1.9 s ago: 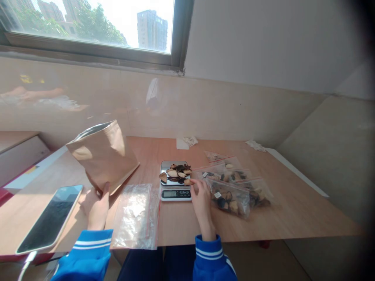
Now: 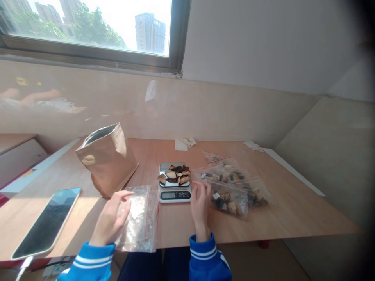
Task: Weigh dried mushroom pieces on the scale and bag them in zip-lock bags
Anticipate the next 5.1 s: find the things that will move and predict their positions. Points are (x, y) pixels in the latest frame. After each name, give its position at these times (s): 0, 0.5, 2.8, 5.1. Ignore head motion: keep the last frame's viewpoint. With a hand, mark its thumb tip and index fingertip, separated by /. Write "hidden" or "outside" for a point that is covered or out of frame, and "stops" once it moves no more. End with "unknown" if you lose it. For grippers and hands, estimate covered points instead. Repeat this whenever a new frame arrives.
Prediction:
clear zip-lock bag with red seal: (138, 218) (140, 215) (149, 181) hidden
pile of dried mushroom pieces: (175, 174) (175, 174) (175, 173) (155, 176)
left hand: (129, 206)/(132, 195) (142, 209)/(145, 194) (139, 177)/(142, 167) unknown
right hand: (198, 187)/(193, 183) (200, 188)/(193, 185) (173, 175)/(175, 171) (162, 159)/(159, 156)

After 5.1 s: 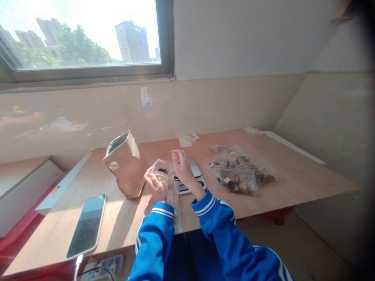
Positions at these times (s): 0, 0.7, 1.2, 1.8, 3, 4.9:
pile of dried mushroom pieces: (171, 171) (176, 168) (177, 167) (180, 167) (167, 176) (168, 185)
dark dried mushroom slice: hidden hidden hidden hidden (189, 171) (169, 171)
right hand: (174, 156)/(170, 154) (175, 166)/(178, 158) (172, 170)/(174, 163) (175, 166)/(177, 165) (166, 163)/(161, 163) (180, 172)/(179, 170)

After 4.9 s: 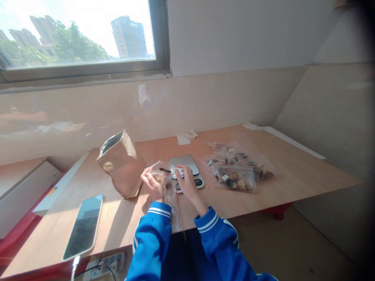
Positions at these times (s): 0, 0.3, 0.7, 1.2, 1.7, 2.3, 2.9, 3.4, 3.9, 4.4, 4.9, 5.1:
clear zip-lock bag with red seal: (161, 181) (162, 175) (168, 179) (186, 178) (188, 190) (188, 193) stops
pile of dried mushroom pieces: (165, 184) (163, 182) (170, 184) (188, 183) (189, 195) stops
left hand: (148, 174)/(151, 170) (151, 177)/(154, 175) (153, 177)/(149, 174) (168, 175)/(172, 175) (168, 186)/(167, 185) (166, 187)/(165, 186) (168, 188)/(166, 189) (168, 189)/(165, 190) (169, 191)/(168, 190) (169, 192)/(166, 192) (172, 192)/(170, 190) (174, 193)/(172, 191)
right hand: (177, 171)/(177, 168) (159, 186)/(165, 170) (180, 175)/(180, 167) (206, 170)/(200, 164) (206, 177)/(200, 176) (209, 177)/(201, 178) (209, 178)/(202, 179) (210, 179)/(204, 180) (205, 181)/(201, 180) (206, 183)/(204, 184) (206, 182)/(203, 182) (205, 183)/(201, 180)

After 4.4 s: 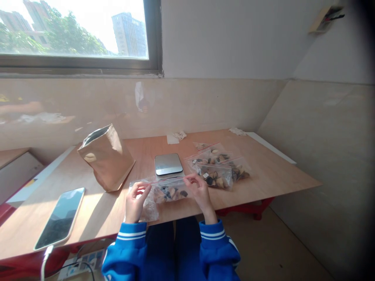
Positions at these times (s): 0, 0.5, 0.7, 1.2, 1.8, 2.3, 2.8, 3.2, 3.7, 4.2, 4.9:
left hand: (151, 187)/(148, 187) (153, 187)/(153, 186) (156, 188)/(155, 186) (155, 188)/(154, 187) (155, 188)/(154, 187) (158, 190)/(158, 187) (157, 190)/(157, 188) (158, 190)/(157, 189) (161, 190)/(161, 187) stops
right hand: (186, 179)/(184, 181) (186, 179)/(184, 179) (185, 179)/(182, 177) (183, 180)/(181, 178) (183, 179)/(182, 180) (183, 180)/(181, 178) (179, 183)/(177, 182) (179, 183)/(178, 184) (176, 186)/(175, 182) (175, 188)/(173, 187) (175, 187)/(174, 188)

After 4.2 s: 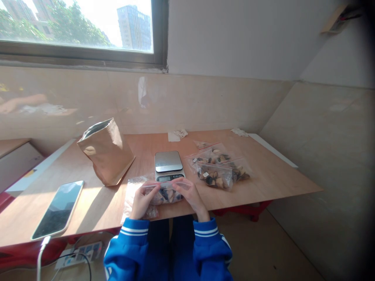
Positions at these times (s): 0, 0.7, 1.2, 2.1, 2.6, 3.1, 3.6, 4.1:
left hand: (160, 187)/(160, 185) (161, 187)/(161, 185) (162, 188)/(162, 185) (164, 187)/(164, 185) (163, 185)/(162, 186) (160, 183)/(160, 184) (150, 179)/(157, 185) (141, 180)/(157, 187)
right hand: (174, 185)/(172, 184) (174, 184)/(173, 186) (172, 187)/(169, 185) (168, 186)/(166, 183) (166, 184)/(166, 184) (168, 182)/(167, 185) (178, 177)/(168, 182) (185, 175)/(169, 183)

